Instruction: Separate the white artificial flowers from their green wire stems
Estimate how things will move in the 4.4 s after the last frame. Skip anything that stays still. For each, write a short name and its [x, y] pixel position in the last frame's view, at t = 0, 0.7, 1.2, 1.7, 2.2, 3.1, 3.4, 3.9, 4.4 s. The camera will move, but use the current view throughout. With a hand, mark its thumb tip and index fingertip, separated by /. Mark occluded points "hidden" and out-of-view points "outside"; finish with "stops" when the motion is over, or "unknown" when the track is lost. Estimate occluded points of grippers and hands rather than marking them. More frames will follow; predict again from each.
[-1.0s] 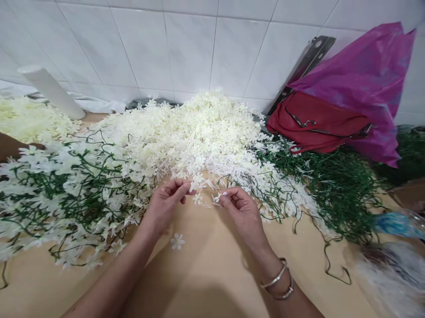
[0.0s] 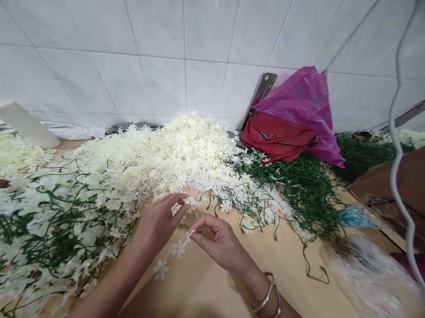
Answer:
green wire stem: hidden [182, 185] [170, 199] [177, 206] [173, 216] [176, 218] [178, 220] [180, 224] [173, 228]
white artificial flower with stamen: [191, 235] [213, 213] [208, 212] [209, 212] [193, 222] stops
left hand: [188, 204]/[188, 199] [180, 201]/[177, 205] [181, 210]/[176, 212] [180, 211]/[175, 213] [184, 215]/[184, 215] [187, 215]/[185, 217] [189, 217]/[185, 219] [190, 217]/[185, 220] [189, 219]/[190, 222]
right hand: [190, 235]/[189, 238] [211, 212]/[215, 214] [206, 211]/[208, 210] [206, 211]/[208, 210] [192, 223]/[196, 221] [191, 224]/[196, 222] [190, 223]/[195, 221] [189, 222]/[195, 223] [189, 224]/[193, 224]

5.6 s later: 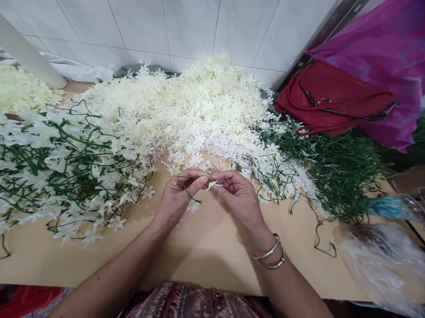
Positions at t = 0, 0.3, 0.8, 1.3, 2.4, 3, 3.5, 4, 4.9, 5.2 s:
green wire stem: [186, 190] [186, 191] [186, 192] [195, 205] [216, 205] stops
white artificial flower with stamen: [213, 185] [213, 185] [214, 187] [221, 191] [202, 226] stops
white artificial flower with stamen: hidden hidden hidden hidden [205, 180] [191, 177] [198, 178] [203, 177] [227, 167] [227, 167]
left hand: [207, 178]/[208, 179] [209, 180]/[210, 184] [212, 181]/[212, 190] [219, 192]/[219, 197] [204, 183]/[207, 176] [192, 172]/[188, 177] [199, 176]/[195, 180] [201, 180]/[199, 181] [204, 203]/[202, 207] [197, 204]/[203, 206]
right hand: [210, 186]/[213, 180] [211, 184]/[214, 183] [212, 185]/[216, 187] [240, 172]/[247, 168] [207, 179]/[208, 177] [207, 180]/[203, 184] [203, 180]/[202, 182] [204, 181]/[206, 173] [231, 166]/[232, 168] [229, 167]/[230, 168]

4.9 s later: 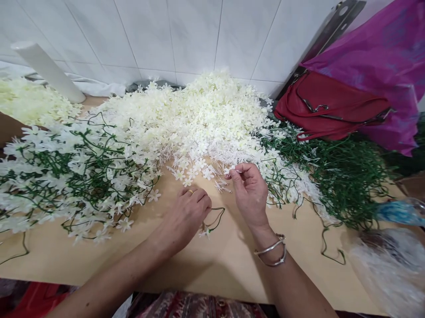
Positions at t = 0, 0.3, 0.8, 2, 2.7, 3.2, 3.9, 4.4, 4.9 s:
green wire stem: [222, 210] [222, 210] [220, 215] [195, 166] [199, 169] [194, 174] [186, 182] [198, 167] [208, 192]
white artificial flower with stamen: [205, 232] [205, 232] [203, 235] [211, 175] [217, 183] [210, 188] [207, 197] [192, 200] [191, 211]
white artificial flower with stamen: [229, 171] [229, 171] [228, 172] [217, 182] [217, 184] [218, 186] [211, 183] [219, 180] [213, 195]
left hand: [208, 206]/[206, 210] [201, 208]/[207, 210] [202, 208]/[207, 209] [206, 174]/[194, 176] [208, 175]/[198, 177] [208, 178]/[202, 180] [207, 175]/[202, 180] [196, 177]/[194, 165] [208, 195]/[208, 197]
right hand: [232, 170]/[233, 172] [231, 171]/[232, 172] [231, 171]/[231, 173] [210, 185]/[211, 183] [212, 184]/[214, 185] [212, 183]/[212, 184] [211, 183]/[212, 179] [220, 180]/[219, 181] [212, 195]/[214, 192]

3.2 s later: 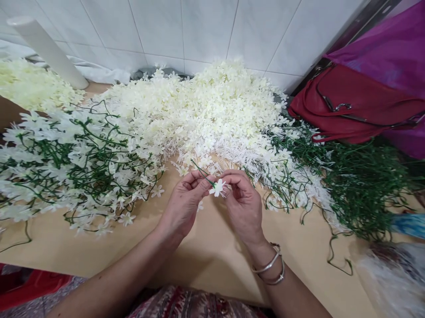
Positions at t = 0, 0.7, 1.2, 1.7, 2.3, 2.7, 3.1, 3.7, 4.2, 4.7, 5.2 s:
green wire stem: [201, 172] [193, 181] [206, 165] [215, 192] [189, 225] [191, 235] [192, 238] [194, 236] [194, 234] [197, 235] [199, 231]
white artificial flower with stamen: [218, 188] [214, 198] [198, 200] [196, 212] [195, 225] [202, 236] [211, 241] [213, 240] [214, 239] [214, 237] [217, 231]
white artificial flower with stamen: [226, 186] [219, 183] [228, 180] [221, 196] [209, 201] [210, 206] [203, 207] [206, 207] [206, 206] [206, 207] [210, 202]
left hand: [216, 178]/[209, 179] [216, 175]/[209, 179] [203, 175]/[201, 163] [215, 196]/[215, 198] [204, 205]/[207, 212] [206, 209]/[208, 217] [202, 210]/[205, 218] [203, 208]/[205, 215] [204, 208]/[206, 215] [203, 209]/[206, 218] [203, 207]/[207, 212]
right hand: [220, 183]/[220, 184] [219, 183]/[220, 178] [228, 181]/[228, 181] [219, 197]/[222, 194] [208, 201]/[210, 203] [208, 207]/[210, 206] [202, 207]/[209, 207] [205, 208]/[211, 206] [206, 206]/[212, 206] [204, 208]/[212, 208] [208, 203]/[209, 199]

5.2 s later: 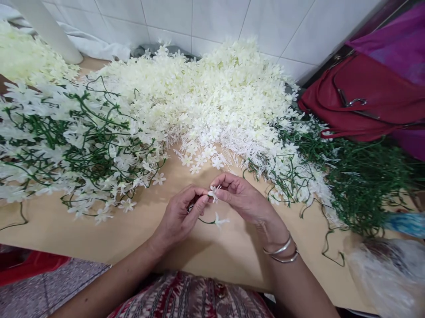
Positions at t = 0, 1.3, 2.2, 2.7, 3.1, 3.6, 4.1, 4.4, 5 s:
green wire stem: [201, 220] [201, 220] [205, 208] [207, 203] [197, 223] [192, 226] [193, 223] [192, 221] [181, 222]
white artificial flower with stamen: [219, 221] [216, 222] [234, 209] [220, 197] [209, 220] [212, 222] [213, 221] [211, 218] [199, 211]
white artificial flower with stamen: [214, 193] [208, 196] [218, 180] [220, 178] [210, 204] [200, 206] [200, 207] [198, 206] [190, 197]
left hand: [206, 197]/[210, 202] [205, 197]/[207, 203] [218, 184]/[213, 185] [215, 184]/[211, 188] [203, 204]/[203, 207] [192, 207]/[194, 208] [192, 208]/[195, 207] [192, 206]/[195, 206] [179, 204]/[181, 194]
right hand: [213, 193]/[213, 189] [207, 195]/[212, 197] [235, 176]/[230, 170] [227, 178]/[224, 170] [209, 202]/[207, 198] [197, 205]/[198, 205] [197, 204]/[198, 205] [195, 203]/[198, 204] [216, 195]/[211, 186]

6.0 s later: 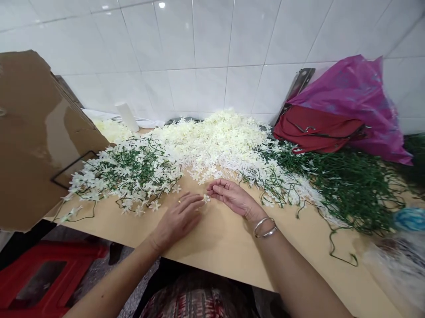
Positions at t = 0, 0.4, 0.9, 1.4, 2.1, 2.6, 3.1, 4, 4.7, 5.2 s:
flat white flower: [195, 204] [197, 203] [209, 184] hidden hidden hidden hidden hidden hidden hidden
flat white flower: [207, 199] [207, 199] [211, 181] [208, 187] [208, 187] [208, 187] [208, 187] hidden hidden hidden
small white artificial flower: hidden hidden [217, 177] [215, 173] [215, 180] [210, 173] [209, 172] [215, 179] [213, 176] [218, 178]
left hand: [198, 212]/[205, 202] [207, 207]/[207, 182] [219, 186]/[213, 165] [209, 175]/[212, 169] [212, 179]/[212, 180] [207, 174]/[206, 175] [207, 173]/[206, 176] [213, 180]/[213, 179] [211, 175]/[211, 177] [214, 181]/[215, 181]
right hand: [213, 187]/[211, 186] [224, 174]/[225, 173] [222, 177]/[219, 176] [221, 175]/[218, 174] [216, 178]/[212, 177] [219, 179]/[219, 181] [226, 180]/[223, 182] [215, 182]/[218, 185] [217, 180]/[220, 182] [217, 179]/[221, 174]

